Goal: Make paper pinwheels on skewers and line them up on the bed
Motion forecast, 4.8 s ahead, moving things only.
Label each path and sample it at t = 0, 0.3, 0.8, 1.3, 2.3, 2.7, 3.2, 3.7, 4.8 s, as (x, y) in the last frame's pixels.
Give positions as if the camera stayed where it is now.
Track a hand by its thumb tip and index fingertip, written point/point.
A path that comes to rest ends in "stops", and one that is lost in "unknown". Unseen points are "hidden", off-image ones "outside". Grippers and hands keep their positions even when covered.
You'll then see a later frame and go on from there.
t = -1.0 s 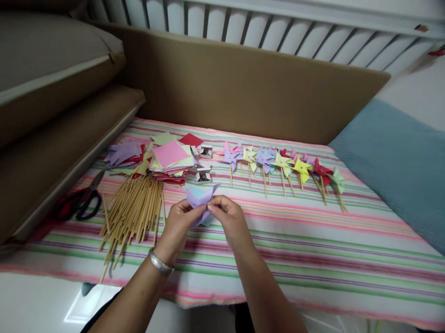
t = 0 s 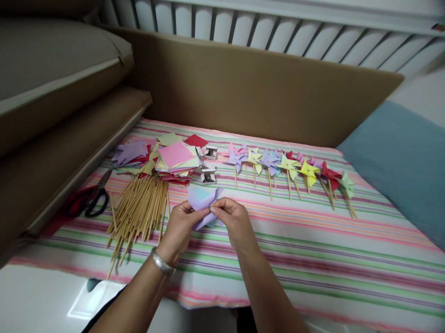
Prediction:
purple paper pinwheel: (204, 204) (203, 205) (201, 202) (210, 207) (128, 176) (116, 176) (153, 185) (216, 217) (206, 212)
wooden skewer: (168, 203) (168, 203) (168, 203) (168, 203) (168, 203) (166, 220) (205, 214) (224, 205) (209, 205)
left hand: (211, 209)/(208, 202) (210, 208)/(207, 201) (204, 205)/(202, 207) (202, 213)/(210, 208) (137, 179)/(131, 175) (120, 177)/(117, 174) (158, 189)/(156, 181) (217, 217)/(216, 217) (199, 207)/(202, 207)
right hand: (211, 208)/(212, 208) (210, 207)/(211, 207) (214, 205)/(215, 200) (212, 203)/(215, 208) (187, 212)/(183, 212) (169, 225)/(170, 227) (206, 203)/(207, 203) (218, 203)/(220, 203) (207, 211)/(208, 205)

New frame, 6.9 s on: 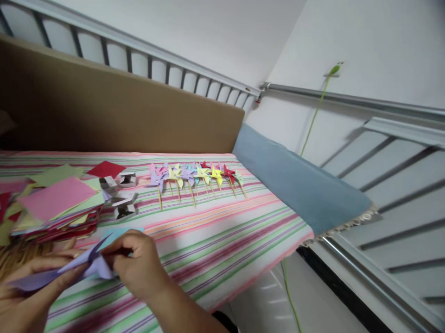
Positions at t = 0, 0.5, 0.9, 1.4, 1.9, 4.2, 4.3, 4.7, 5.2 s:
purple paper pinwheel: (80, 266) (80, 260) (84, 266) (84, 268) (83, 269) (240, 175) (240, 174) (237, 179) (237, 179)
light blue paper square: (117, 240) (117, 240) (117, 240) (117, 240) (117, 240) (117, 240) (117, 240) (117, 240) (117, 252)
right hand: (105, 256)/(95, 250) (104, 257)/(96, 248) (114, 257)/(97, 259) (106, 259)/(93, 266) (108, 258)/(93, 266) (245, 195)/(246, 193) (247, 196)/(248, 194) (192, 218)/(190, 214) (118, 276)/(120, 252)

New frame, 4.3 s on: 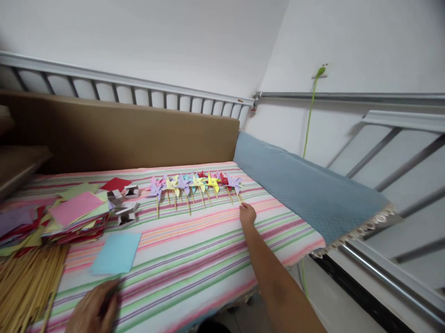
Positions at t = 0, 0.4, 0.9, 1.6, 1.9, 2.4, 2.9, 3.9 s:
light blue paper square: (117, 253) (117, 253) (118, 254) (119, 253) (118, 253) (112, 254) (102, 248) (102, 246)
left hand: (119, 296)/(119, 282) (107, 299)/(115, 288) (87, 288)/(95, 274) (94, 275)/(107, 254) (99, 270)/(105, 252) (81, 244)/(101, 250) (89, 250)/(98, 241) (90, 251)/(100, 240)
right hand: (242, 202)/(244, 201) (182, 223)/(182, 220) (117, 273)/(120, 253) (118, 271)/(119, 253) (119, 263)/(118, 256) (124, 244)/(117, 244) (122, 248)/(111, 247) (98, 272)/(91, 272)

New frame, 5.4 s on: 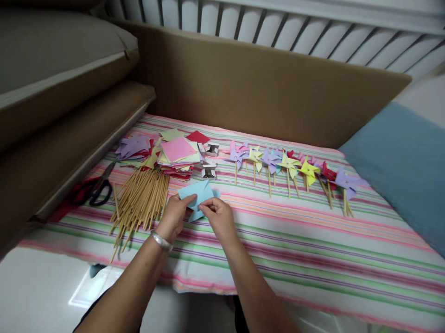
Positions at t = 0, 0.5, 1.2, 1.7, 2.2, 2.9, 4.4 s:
light blue paper square: (197, 197) (198, 200) (199, 200) (205, 199) (208, 202) (194, 194) (203, 196)
left hand: (199, 194)/(196, 193) (203, 196)/(200, 197) (203, 205)/(198, 197) (206, 211)/(203, 203) (210, 203)/(207, 204) (190, 193)/(186, 192) (204, 205)/(199, 207)
right hand: (201, 205)/(200, 207) (204, 202)/(204, 204) (208, 200)/(209, 201) (208, 208)/(212, 190) (211, 201)/(217, 190) (204, 208)/(197, 202) (206, 206)/(205, 207)

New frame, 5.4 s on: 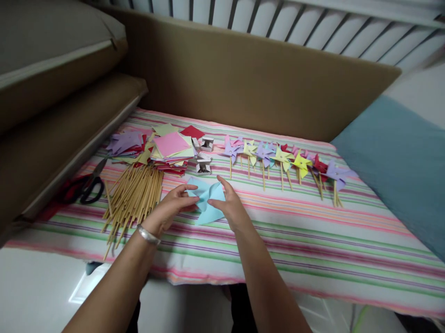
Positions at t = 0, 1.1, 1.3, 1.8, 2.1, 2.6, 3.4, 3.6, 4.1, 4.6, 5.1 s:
light blue paper square: (207, 198) (185, 189) (185, 189) (191, 193) (188, 192) (192, 193) (197, 193) (198, 193) (202, 203) (207, 195) (200, 194)
left hand: (201, 199)/(199, 192) (183, 187)/(181, 186) (184, 187)/(182, 187) (191, 191)/(186, 191) (187, 190)/(183, 190) (192, 194)/(189, 195) (199, 199)/(195, 201) (199, 200)/(195, 201) (204, 213)/(202, 213) (207, 198)/(203, 193) (202, 196)/(200, 193)
right hand: (209, 199)/(216, 176) (200, 203)/(191, 199) (198, 205)/(191, 203) (201, 203)/(196, 201) (201, 207)/(191, 204) (196, 204)/(194, 205) (200, 202)/(201, 203) (201, 202)/(201, 203) (208, 211)/(203, 193) (211, 199)/(214, 187) (205, 198)/(210, 187)

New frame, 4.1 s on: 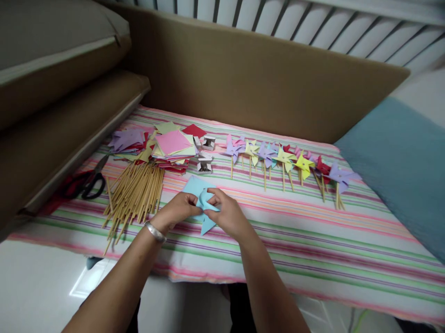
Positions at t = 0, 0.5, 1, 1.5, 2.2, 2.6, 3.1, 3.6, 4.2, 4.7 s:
light blue paper square: (202, 202) (207, 193) (201, 193) (193, 192) (190, 192) (189, 191) (195, 193) (197, 194) (199, 194) (201, 195)
left hand: (204, 212)/(202, 212) (208, 197)/(204, 191) (202, 194)/(201, 192) (193, 193)/(189, 193) (189, 191)/(187, 190) (189, 190)/(186, 189) (196, 196)/(194, 195) (200, 199)/(198, 197) (202, 199)/(200, 194) (203, 198)/(202, 196)
right hand: (208, 210)/(204, 192) (212, 198)/(215, 186) (205, 196)/(210, 186) (204, 199)/(205, 185) (201, 203)/(195, 197) (205, 205)/(194, 200) (199, 202)/(199, 201) (203, 201)/(202, 202) (203, 200)/(202, 201) (205, 197)/(206, 198)

